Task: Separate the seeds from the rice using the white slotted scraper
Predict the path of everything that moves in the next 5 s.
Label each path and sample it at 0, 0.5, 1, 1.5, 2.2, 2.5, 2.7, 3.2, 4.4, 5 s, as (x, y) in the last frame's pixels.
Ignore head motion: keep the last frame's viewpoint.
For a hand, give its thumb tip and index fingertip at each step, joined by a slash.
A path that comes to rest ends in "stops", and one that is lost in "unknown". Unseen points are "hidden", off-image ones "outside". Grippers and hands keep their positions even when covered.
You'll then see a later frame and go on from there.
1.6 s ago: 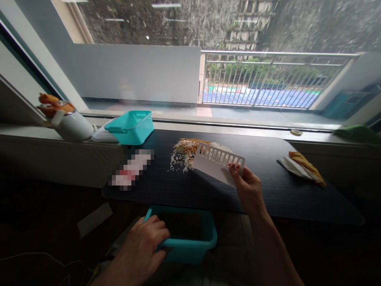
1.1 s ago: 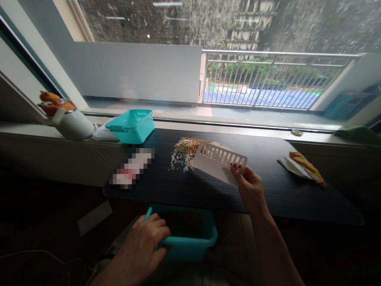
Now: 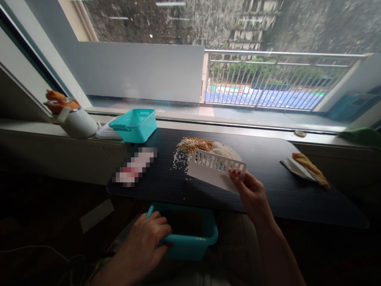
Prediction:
white slotted scraper: (216, 170) (208, 182) (226, 165) (220, 159) (220, 162) (230, 166) (235, 179) (224, 179) (221, 169) (223, 164)
pile of mixed rice and seeds: (206, 149) (207, 153) (201, 149) (197, 149) (197, 148) (202, 150) (207, 152) (208, 152) (202, 149) (199, 149)
right hand: (232, 172)/(228, 171) (224, 183)/(220, 182) (238, 168)/(234, 167) (232, 160)/(228, 160) (233, 165)/(230, 162) (241, 170)/(239, 168) (252, 182)/(250, 179) (241, 186)/(236, 184) (230, 175)/(228, 172) (235, 169)/(231, 166)

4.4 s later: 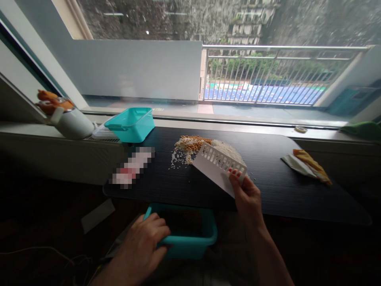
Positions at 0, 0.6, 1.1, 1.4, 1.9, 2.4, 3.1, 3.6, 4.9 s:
white slotted scraper: (220, 168) (221, 163) (217, 163) (203, 172) (198, 181) (221, 162) (220, 158) (221, 167) (211, 157)
teal plastic bin with seeds: (180, 231) (181, 229) (181, 228) (179, 228) (169, 228) (176, 229) (185, 231) (191, 235) (183, 231)
pile of mixed rice and seeds: (200, 147) (197, 148) (194, 147) (204, 149) (205, 151) (198, 147) (194, 146) (204, 145) (190, 145)
left hand: (160, 245)/(164, 250) (162, 242)/(166, 247) (163, 240)/(165, 245) (161, 242)/(162, 247) (148, 245)/(153, 248) (157, 241)/(161, 245) (165, 243)/(168, 247) (172, 247)/(172, 252) (163, 242)/(166, 248)
right hand: (229, 174)/(227, 171) (233, 167)/(230, 164) (230, 167)/(227, 164) (217, 176)/(212, 174) (215, 188)/(209, 184) (231, 168)/(228, 165) (234, 164)/(231, 160) (238, 173)/(233, 169) (227, 159)/(223, 155)

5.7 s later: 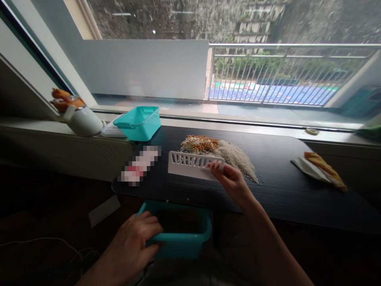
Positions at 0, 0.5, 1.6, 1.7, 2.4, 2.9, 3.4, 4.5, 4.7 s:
white slotted scraper: (195, 165) (216, 188) (221, 149) (218, 148) (218, 159) (226, 163) (226, 171) (236, 184) (224, 171)
teal plastic bin with seeds: (175, 230) (191, 237) (192, 234) (192, 234) (194, 235) stops
pile of mixed rice and seeds: (213, 149) (213, 149) (207, 148) (205, 148) (218, 145) (219, 145) (217, 149) (217, 152) (217, 148)
left hand: (155, 243)/(157, 249) (168, 250)/(172, 253) unknown
right hand: (214, 170)/(207, 170) (234, 198)/(229, 192) (230, 154)/(226, 153) (227, 154)/(224, 153) (232, 162)/(227, 161) (240, 169)/(236, 166) (240, 178)/(237, 175) (253, 193)/(250, 190) (239, 177)/(236, 177)

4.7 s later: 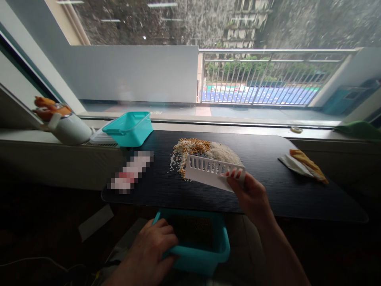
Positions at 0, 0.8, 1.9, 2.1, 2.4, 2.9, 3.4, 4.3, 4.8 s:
white slotted scraper: (214, 172) (214, 174) (215, 175) (216, 174) (208, 179) (203, 179) (216, 181) (215, 171) (220, 185)
teal plastic bin with seeds: (191, 240) (184, 238) (185, 238) (185, 237) (183, 237) (179, 234) (180, 236) (184, 236) (186, 237)
left hand: (170, 254)/(170, 260) (162, 252)/(163, 258) (164, 251)/(166, 257) (163, 251)/(165, 258) (162, 251)/(162, 258) (158, 249)/(159, 256) (159, 249)/(163, 254) (162, 250)/(166, 254) (164, 252)/(166, 258)
right hand: (229, 177)/(227, 177) (227, 178)/(225, 176) (229, 178)/(228, 177) (230, 179)/(229, 177) (223, 180)/(221, 180) (218, 182)/(215, 182) (230, 187)/(228, 184) (228, 176)/(226, 174) (233, 188)/(231, 186)

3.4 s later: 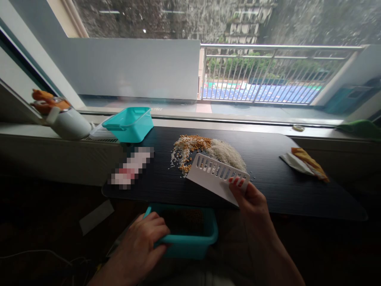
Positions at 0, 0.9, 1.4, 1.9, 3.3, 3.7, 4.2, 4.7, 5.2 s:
white slotted scraper: (217, 178) (216, 167) (222, 182) (214, 165) (213, 170) (215, 175) (199, 184) (211, 177) (210, 172)
right hand: (232, 184)/(229, 181) (229, 173)/(228, 171) (235, 184)/(233, 183) (227, 172)/(224, 170) (227, 175)/(225, 173) (230, 181)/(227, 178) (217, 188)/(213, 189) (225, 183)/(223, 180) (223, 176)/(221, 174)

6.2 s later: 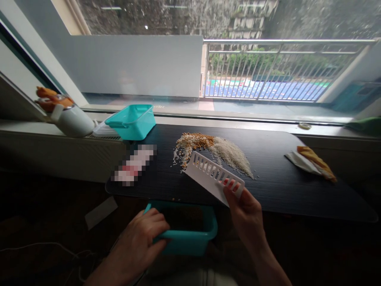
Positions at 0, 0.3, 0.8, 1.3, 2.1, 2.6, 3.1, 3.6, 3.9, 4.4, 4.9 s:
white slotted scraper: (214, 177) (233, 169) (229, 167) (227, 177) (204, 192) (219, 177) (197, 192) (239, 170) (230, 163) (228, 168) (233, 180)
teal plastic bin with seeds: (181, 227) (186, 228) (186, 229) (187, 228) (180, 229) (180, 227) (180, 228) (185, 229) (188, 230) stops
left hand: (160, 238)/(164, 244) (165, 239)/(170, 244) (165, 239)/(170, 244) (165, 239)/(171, 244) (160, 240)/(164, 245) (158, 238)/(163, 244) (159, 239)/(164, 244) (163, 238)/(170, 243) (166, 238)/(172, 244) stops
right hand: (225, 187)/(222, 181) (242, 177)/(240, 172) (239, 175)/(237, 171) (242, 186)/(239, 181) (221, 197)/(215, 192) (233, 186)/(229, 183) (216, 199)/(209, 195) (248, 178)/(247, 173) (242, 171)/(241, 166) (240, 172)/(238, 167) (247, 185)/(245, 181)

